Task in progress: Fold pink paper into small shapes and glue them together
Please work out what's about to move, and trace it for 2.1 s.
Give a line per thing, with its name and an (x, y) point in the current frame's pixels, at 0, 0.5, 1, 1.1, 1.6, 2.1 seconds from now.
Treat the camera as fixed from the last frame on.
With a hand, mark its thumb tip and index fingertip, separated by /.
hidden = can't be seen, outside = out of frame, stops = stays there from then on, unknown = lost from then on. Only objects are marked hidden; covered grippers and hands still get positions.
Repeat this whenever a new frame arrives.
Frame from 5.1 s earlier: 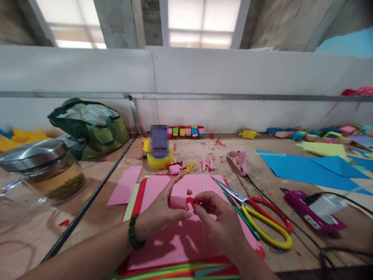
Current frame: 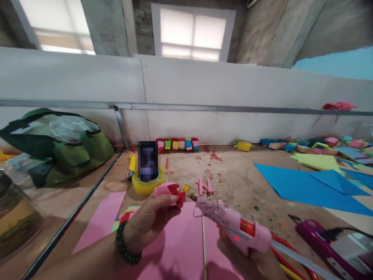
pink hot glue gun: hidden hidden (288, 191) (283, 171) (240, 176) (242, 180)
left hand: (179, 198)/(178, 190) (177, 197)/(175, 184) (184, 205)/(182, 195) (184, 206)/(184, 195) (187, 211)/(188, 201) (185, 211)/(185, 200)

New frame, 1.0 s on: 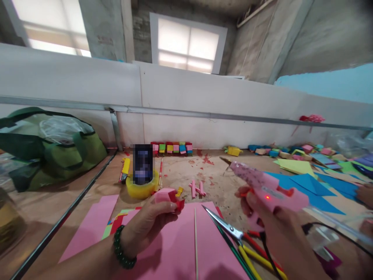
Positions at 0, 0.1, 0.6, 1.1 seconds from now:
pink hot glue gun: (266, 188) (263, 172) (230, 178) (231, 182)
right hand: (247, 190)/(241, 193) (246, 174)/(241, 180) (224, 179)/(230, 189) (238, 201)/(241, 197)

